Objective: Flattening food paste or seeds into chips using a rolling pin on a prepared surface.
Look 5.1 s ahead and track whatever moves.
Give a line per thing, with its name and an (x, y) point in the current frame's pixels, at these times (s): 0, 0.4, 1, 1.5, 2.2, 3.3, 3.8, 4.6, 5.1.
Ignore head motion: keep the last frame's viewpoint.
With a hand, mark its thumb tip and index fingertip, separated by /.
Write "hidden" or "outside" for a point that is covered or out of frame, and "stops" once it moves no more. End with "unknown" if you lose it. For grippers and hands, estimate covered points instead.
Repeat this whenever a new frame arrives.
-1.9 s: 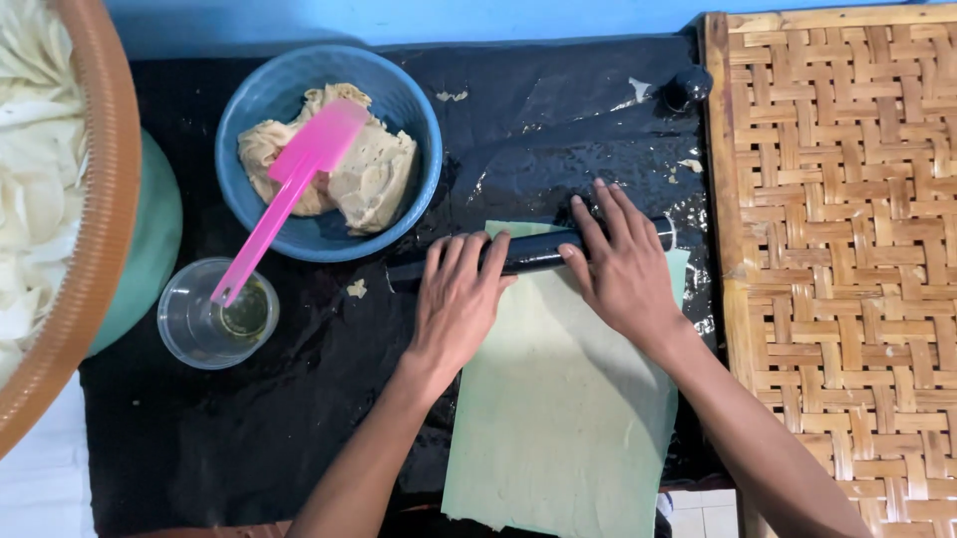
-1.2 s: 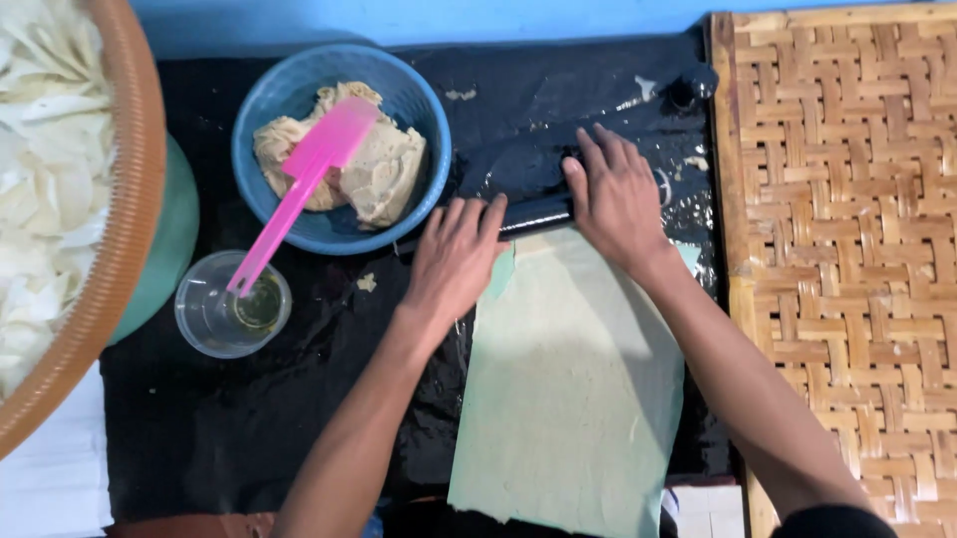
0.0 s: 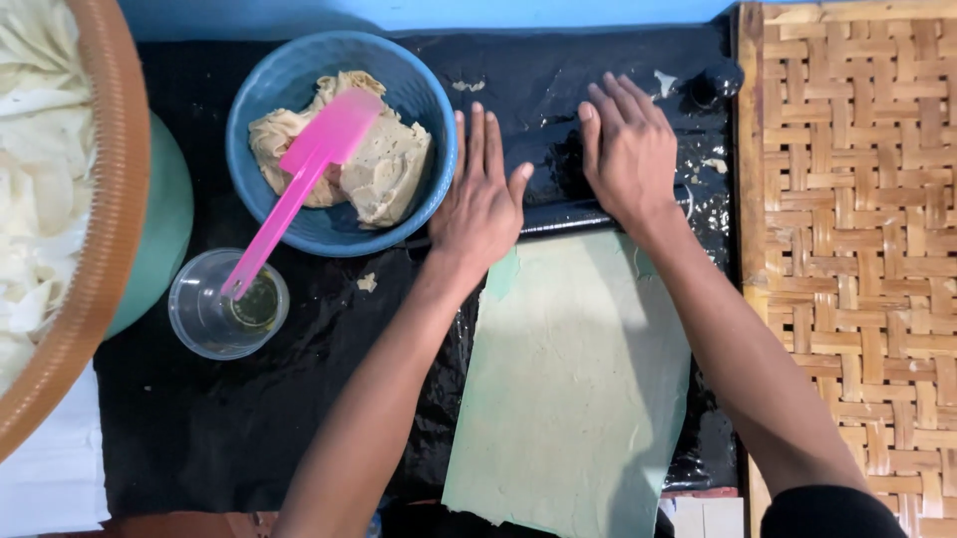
black rolling pin: (550, 221) (544, 266) (552, 215) (534, 210) (449, 240) (439, 239) (443, 220) (458, 227) (451, 226)
left hand: (529, 168)/(488, 116) (530, 296)/(515, 249) (537, 193)/(501, 149) (503, 230)/(470, 200) (460, 252)/(420, 231) (462, 250)/(421, 232) stops
right hand: (590, 108)/(595, 91) (595, 215)/(607, 181) (560, 167)/(564, 123) (598, 133)/(612, 105) (566, 229)/(562, 219) (506, 217)/(508, 205) (502, 290)/(504, 278) (499, 303)/(503, 294) (497, 295)/(508, 287)

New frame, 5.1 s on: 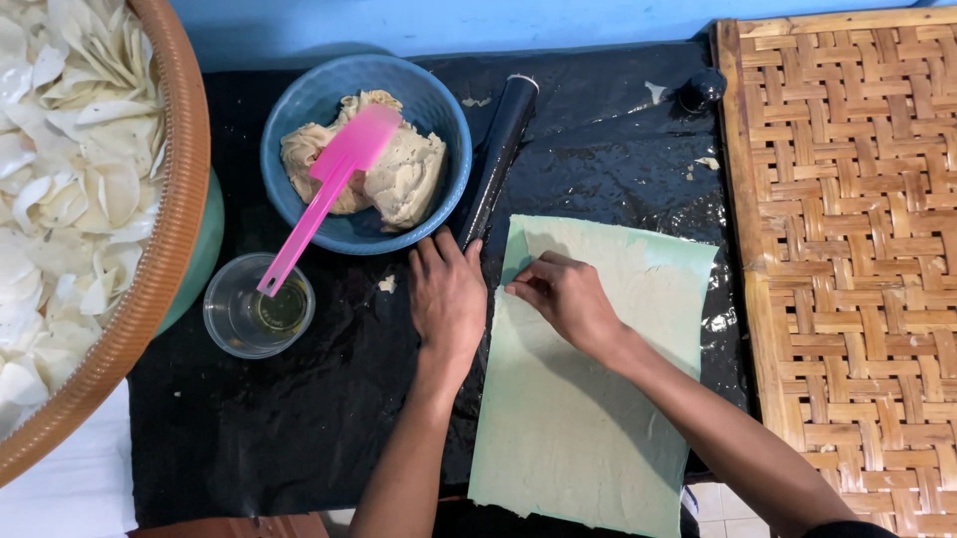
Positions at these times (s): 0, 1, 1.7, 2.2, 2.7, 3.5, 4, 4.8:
black rolling pin: (486, 191) (486, 194) (471, 252) stops
green plastic sheet with flattened dough: (591, 374) (591, 374) (593, 381) (613, 358) stops
pink spatula: (327, 190) (327, 190) (327, 190) (327, 190) (329, 250) (325, 243) (345, 250) (357, 264)
left hand: (479, 242)/(443, 231) (479, 243)/(445, 235) (471, 288)/(433, 249) (382, 242)/(343, 211) (340, 239)/(332, 212) (391, 228)/(362, 231) (394, 219)/(375, 243) (400, 230)/(386, 264)
right hand: (512, 289)/(521, 281) (515, 303)/(525, 295) (673, 244)/(674, 219) (657, 197)/(645, 171) (464, 213)/(476, 176) (457, 210)/(457, 175) (462, 208)/(458, 177) (470, 211)/(461, 184)

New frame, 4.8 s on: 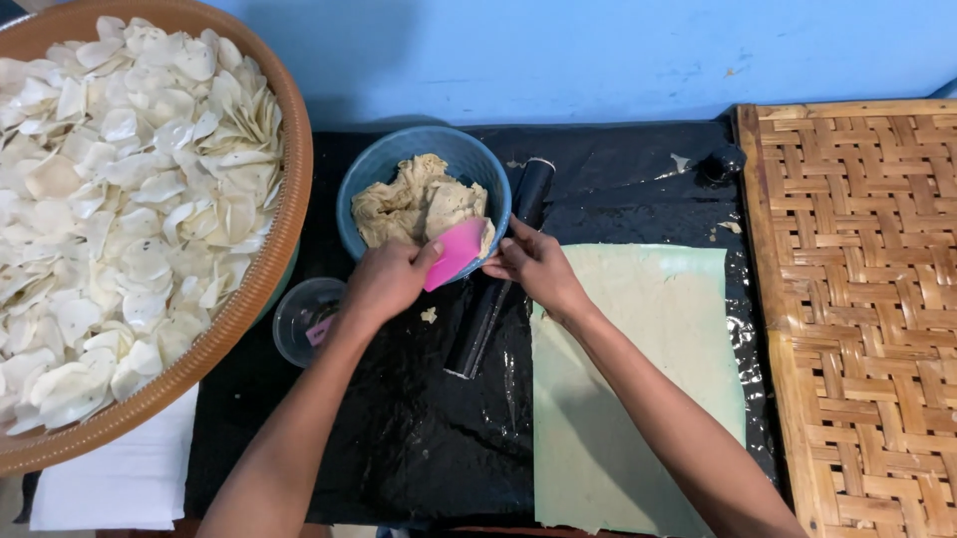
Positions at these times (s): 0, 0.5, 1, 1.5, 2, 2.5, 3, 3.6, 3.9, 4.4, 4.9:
black rolling pin: (498, 269) (498, 269) (498, 269) (498, 269) (496, 255) (500, 271) (512, 298) (563, 321) (559, 311) (558, 310) (565, 324)
pink spatula: (401, 279) (409, 263) (390, 238) stops
small piece of dough: (487, 235) (522, 221) (543, 270) (542, 301) (532, 306) (535, 312) (529, 299) stops
left hand: (444, 248)/(427, 279) (435, 248)/(423, 259) (411, 244)/(387, 213) (468, 323)/(452, 301) (474, 323)/(458, 304) (504, 340)/(465, 294) (480, 361)/(457, 322) (509, 351)/(515, 313) (520, 337)/(513, 292) (530, 333)/(505, 282) (528, 349)/(513, 304)
right hand: (505, 237)/(498, 214) (526, 228)/(521, 223) (556, 280)/(545, 260) (554, 305)/(550, 289) (554, 327)/(536, 302) (577, 340)/(558, 308) (658, 262)/(631, 250) (586, 311)/(587, 274) (576, 304)/(582, 257) (570, 296)/(584, 242) (578, 332)/(590, 280)

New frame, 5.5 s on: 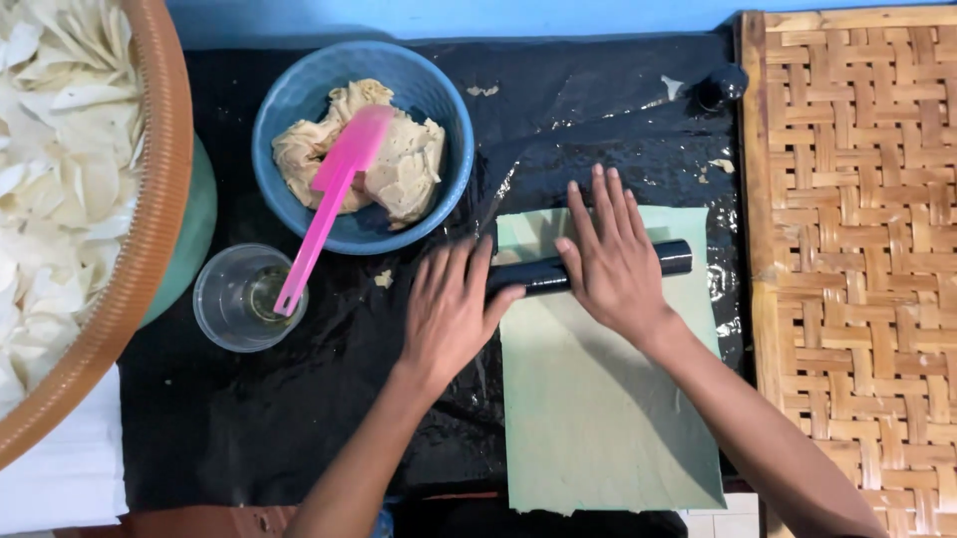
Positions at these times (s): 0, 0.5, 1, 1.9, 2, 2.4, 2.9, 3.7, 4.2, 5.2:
black rolling pin: (550, 273) (567, 305) (562, 255) (561, 271) (564, 283) (566, 282) (562, 228) (562, 263) (584, 286) (547, 225)
left hand: (518, 286)/(483, 234) (514, 338)/(500, 296) (521, 245)/(485, 197) (528, 265)/(486, 207) (523, 304)/(488, 251) (516, 322)/(498, 282) (522, 232)/(487, 186) (505, 301)/(493, 256) (527, 339)/(511, 298) (523, 254)/(489, 209)
right hand: (561, 240)/(576, 186) (586, 314)/(599, 261) (566, 227)/(578, 174) (558, 240)/(575, 182) (563, 275)/(580, 213) (562, 292)/(570, 240) (543, 185)/(548, 140) (528, 225)/(539, 226) (572, 305)/(582, 256) (518, 164)/(523, 116)

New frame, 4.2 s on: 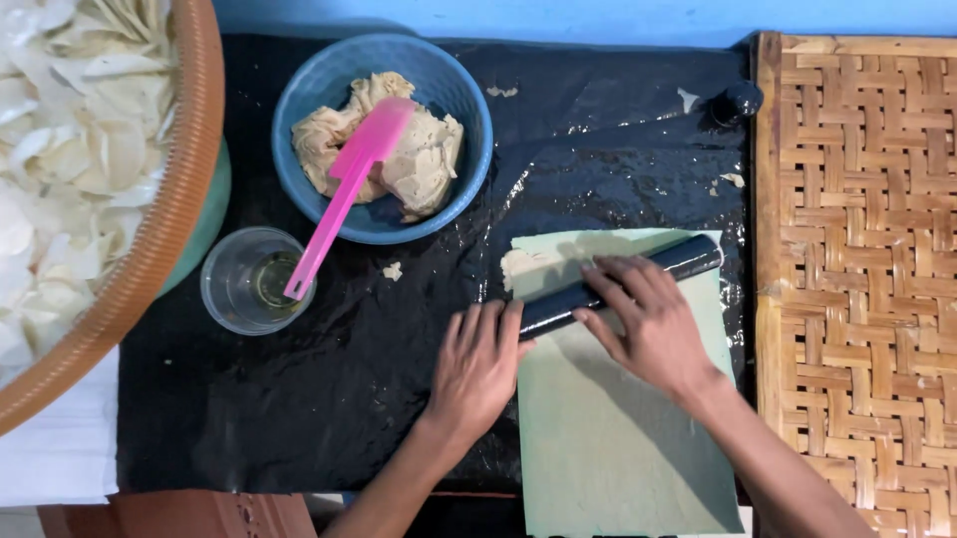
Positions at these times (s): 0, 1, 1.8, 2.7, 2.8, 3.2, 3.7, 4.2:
black rolling pin: (591, 296) (556, 234) (548, 246) (481, 215) (491, 227) (547, 302) (499, 287) (475, 273)
left hand: (531, 346)/(517, 304) (531, 261)/(500, 214) (522, 307)/(493, 267) (470, 276)/(445, 254) (476, 296)/(448, 272) (532, 372)/(500, 334) (500, 348)/(464, 309) (454, 352)/(454, 321)
right hand: (578, 314)/(589, 265) (529, 171)/(536, 126) (541, 251)/(539, 198) (590, 180)/(586, 142) (610, 207)/(608, 170) (571, 277)/(575, 227) (477, 243)/(477, 198) (559, 227)/(567, 224)

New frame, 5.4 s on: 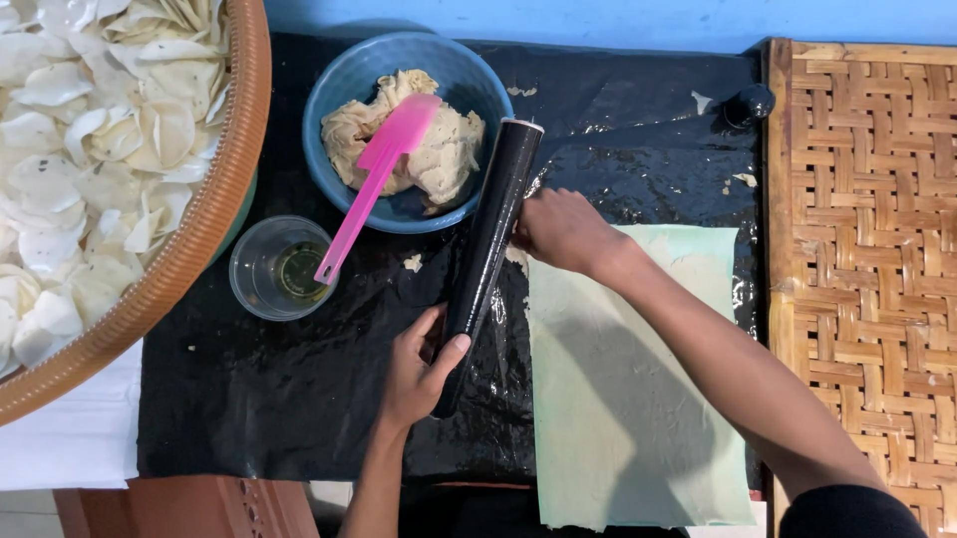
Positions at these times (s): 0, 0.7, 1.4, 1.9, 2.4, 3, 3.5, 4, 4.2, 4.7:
black rolling pin: (483, 263) (480, 257) (475, 255) (473, 252) (477, 251) (478, 248) (476, 252) (469, 262) (501, 269) (512, 234)
green plastic sheet with flattened dough: (636, 374) (636, 374) (636, 374) (636, 374) (636, 374) (636, 374) (636, 374) (623, 380) (627, 367) (616, 366)
small piece of dough: (516, 254) (506, 276) (496, 299) (495, 281) (495, 281) (495, 281) (606, 239) (714, 198) (725, 201) (722, 206)
left hand: (465, 339)/(465, 307) (462, 336)/(463, 307) (457, 335)/(460, 309) (457, 333)/(458, 308) (458, 333)/(460, 304) (459, 332)/(460, 304) (458, 334)/(461, 309) (467, 341)/(462, 318) (514, 342)/(493, 322) (533, 303)/(514, 288)
right hand: (521, 236)/(533, 240) (512, 259)/(523, 252) (502, 302)/(513, 287) (519, 294)/(503, 269) (513, 361)/(523, 313) (514, 350)/(517, 302) (488, 301)/(494, 258) (719, 208)/(726, 198) (725, 209)/(728, 203) (721, 212)/(721, 206)

